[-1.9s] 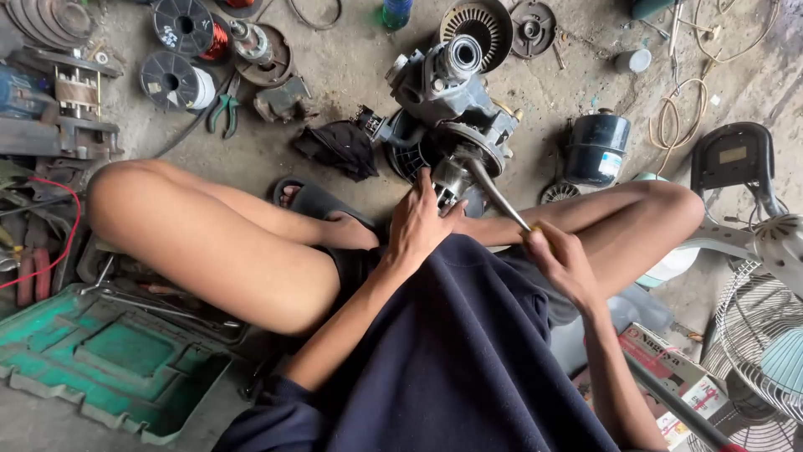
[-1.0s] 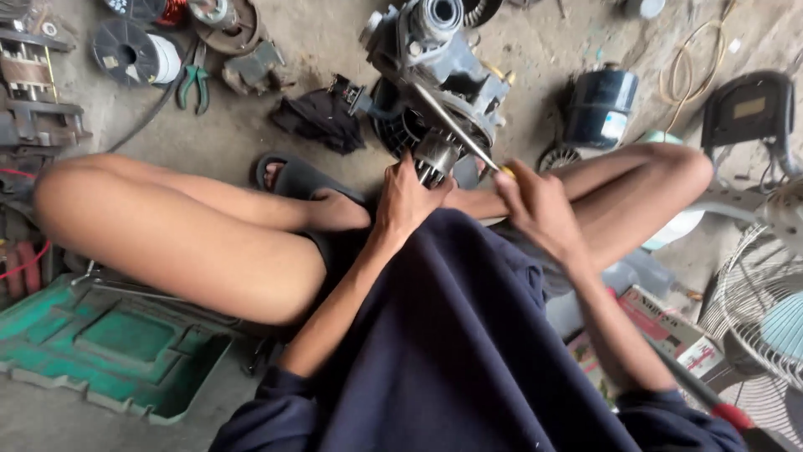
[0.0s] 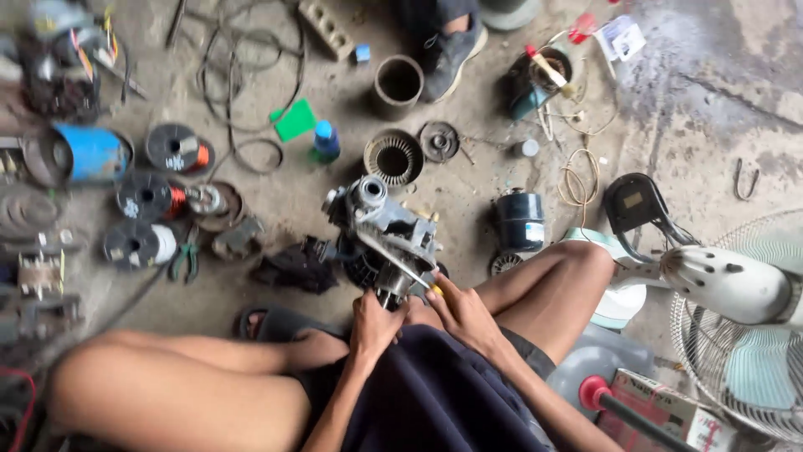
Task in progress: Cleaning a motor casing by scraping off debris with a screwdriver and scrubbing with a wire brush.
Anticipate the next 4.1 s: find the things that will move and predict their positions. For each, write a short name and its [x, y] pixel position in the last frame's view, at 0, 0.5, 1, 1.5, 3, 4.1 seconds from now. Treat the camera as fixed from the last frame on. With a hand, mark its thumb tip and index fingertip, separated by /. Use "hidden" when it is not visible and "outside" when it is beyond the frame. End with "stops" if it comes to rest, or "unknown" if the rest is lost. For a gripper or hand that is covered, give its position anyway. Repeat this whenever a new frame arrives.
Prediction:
wire brush with yellow handle: [404, 267] [416, 294] [386, 257] [412, 304] [419, 282] [423, 280]
grey motor pump casing with rotor: [391, 240] [396, 239] [393, 235] [398, 246] [400, 237] [406, 228]
left hand: [401, 303]/[392, 308] [409, 302]/[391, 296] [402, 301]/[398, 312] [403, 302]/[390, 309] [409, 298]/[389, 284] [412, 291]/[394, 275]
right hand: [431, 296]/[430, 284] [440, 320]/[441, 319] [409, 287]/[414, 290] [438, 333]/[447, 331] [431, 314]/[443, 320] [431, 311]/[450, 324]

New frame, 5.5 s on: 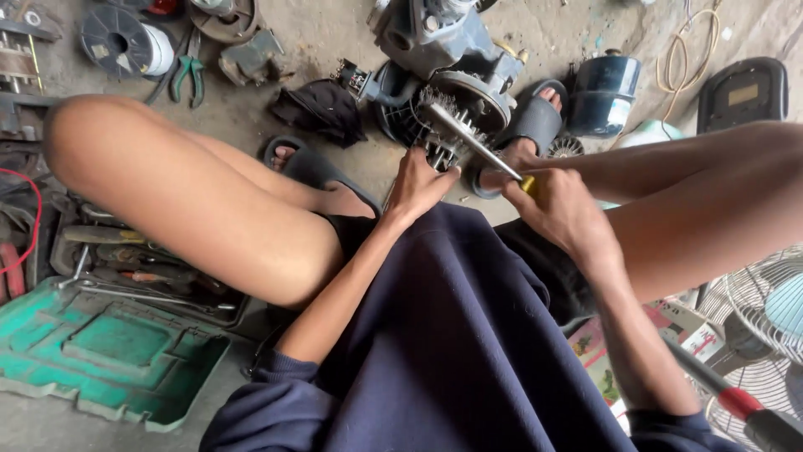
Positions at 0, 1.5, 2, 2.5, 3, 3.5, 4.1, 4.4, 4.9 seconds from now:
wire brush with yellow handle: [484, 152] [524, 146] [487, 134] [459, 104] [476, 136] [462, 101] [545, 110] [456, 92] [458, 118]
grey motor pump casing with rotor: [457, 75] [464, 69] [459, 68] [462, 65] [456, 57] stops
left hand: [455, 168]/[444, 174] [483, 147]/[435, 127] [468, 157]/[437, 130] [462, 150]/[437, 130] [463, 152]/[440, 129] [461, 147]/[444, 131] [472, 146]/[451, 154] [464, 152]/[449, 161] [461, 152]/[451, 154]
right hand: [501, 194]/[529, 208] [539, 196]/[556, 197] [510, 182]/[524, 182] [470, 160]/[487, 134] [494, 180]/[509, 185] [476, 154]/[497, 164] [556, 160]/[573, 179] [475, 141]/[493, 155] [469, 166]/[484, 169]

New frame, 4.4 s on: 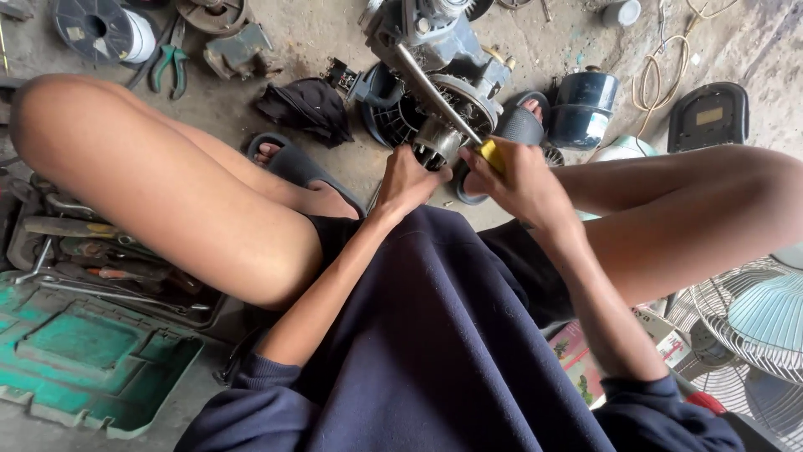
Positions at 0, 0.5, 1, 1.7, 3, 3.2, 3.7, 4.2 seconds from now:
wire brush with yellow handle: [450, 112] [450, 137] [462, 144] [537, 141] [493, 166] [463, 151] [474, 125] [514, 148]
grey motor pump casing with rotor: [452, 73] [448, 74] [449, 66] [460, 72] [457, 70] [457, 68] [455, 73] [468, 79]
left hand: [452, 168]/[437, 176] [449, 168]/[438, 169] [448, 173]/[436, 177] [462, 126]/[442, 142] [433, 98]/[458, 157] [432, 98]/[458, 151] [431, 102]/[454, 162] [475, 168]/[424, 136]
right hand: [465, 161]/[482, 176] [457, 185]/[472, 188] [478, 190]/[496, 193] [537, 183]/[528, 205] [525, 199]/[527, 239] [496, 180]/[496, 221] [498, 161]/[503, 203] [539, 179]/[544, 211]

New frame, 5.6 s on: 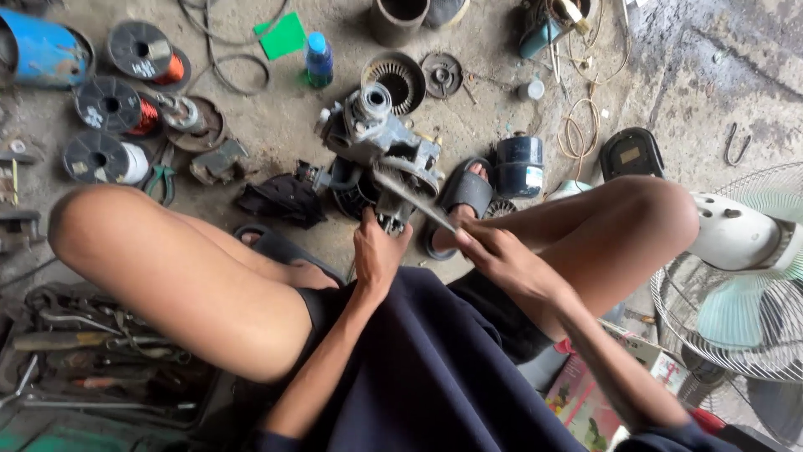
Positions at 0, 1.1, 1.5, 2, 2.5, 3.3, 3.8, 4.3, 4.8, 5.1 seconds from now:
wire brush with yellow handle: [430, 212] [412, 201] [417, 209] [401, 194] [405, 203] [398, 203] [420, 198] [424, 219] [402, 198] [400, 203]
grey motor pump casing with rotor: [393, 154] [397, 157] [388, 151] [391, 160] [380, 141] [372, 143] [379, 139] [388, 158] [393, 159] [396, 162]
left hand: [407, 224]/[383, 214] [411, 226]/[390, 221] [408, 222]/[382, 215] [410, 227]/[387, 222] [400, 211]/[379, 206] [399, 203]/[383, 199] [404, 211]/[404, 224] [406, 229]/[378, 218] [410, 230]/[388, 225] [407, 230]/[389, 226]
right hand: [453, 237]/[465, 262] [435, 226]/[443, 251] [444, 231]/[457, 258] [423, 218]/[431, 241] [443, 232]/[457, 257] [428, 226]/[422, 246] [452, 230]/[446, 246] [458, 243]/[461, 259] [430, 228]/[439, 243] [426, 229]/[432, 246]

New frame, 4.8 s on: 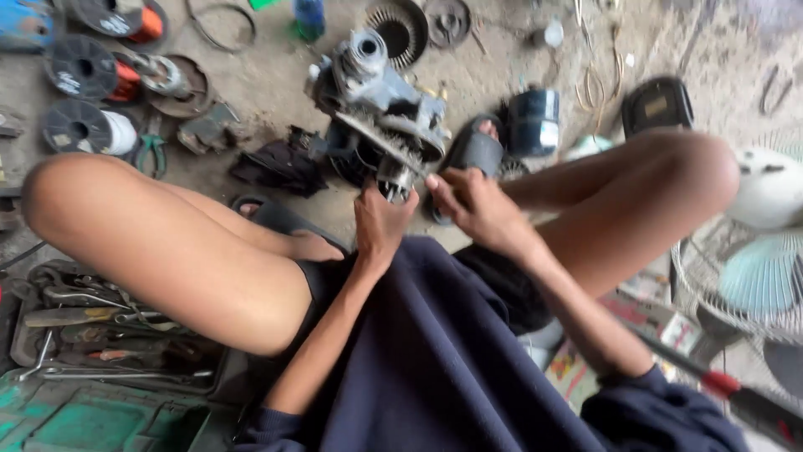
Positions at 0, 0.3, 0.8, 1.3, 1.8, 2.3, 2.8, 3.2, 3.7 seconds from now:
wire brush with yellow handle: [401, 157] [399, 162] [428, 194] [434, 190] [425, 196] [399, 154] [432, 172] [413, 150] [431, 145]
left hand: [413, 193]/[389, 188] [409, 193]/[390, 189] [411, 191]/[385, 183] [410, 192]/[385, 185] [407, 195]/[380, 187] [414, 189]/[392, 186] [410, 192]/[388, 189] [414, 171]/[382, 175] [367, 157]/[367, 194]
right hand: [432, 189]/[443, 206] [428, 190]/[435, 209] [459, 220]/[465, 243] [464, 219]/[472, 237] [465, 215]/[473, 241] [427, 182]/[433, 205] [464, 188]/[478, 224] [450, 165]/[467, 205] [471, 174]/[478, 185]

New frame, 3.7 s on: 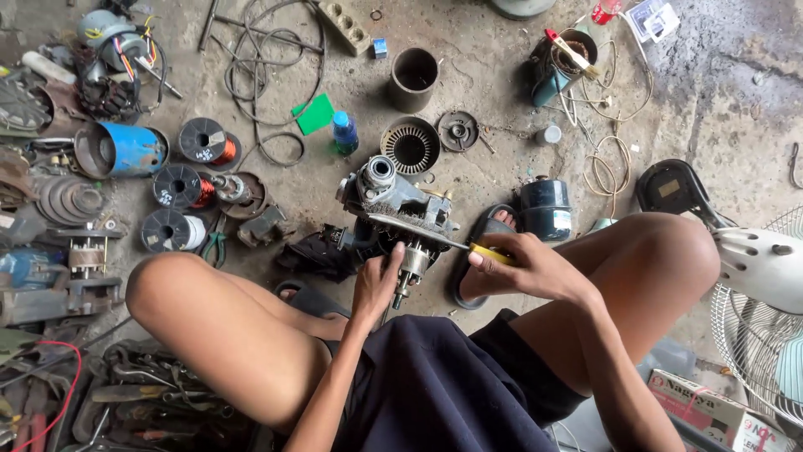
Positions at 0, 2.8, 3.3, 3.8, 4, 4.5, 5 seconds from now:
wire brush with yellow handle: [442, 239] hidden hidden [318, 393] [389, 314] [460, 259] [459, 266]
left hand: [395, 247]/[396, 277] [394, 254]/[405, 267] [394, 252]/[405, 265] [397, 257]/[407, 269] [390, 254]/[404, 268] [391, 249]/[407, 265] [439, 276]/[394, 252]

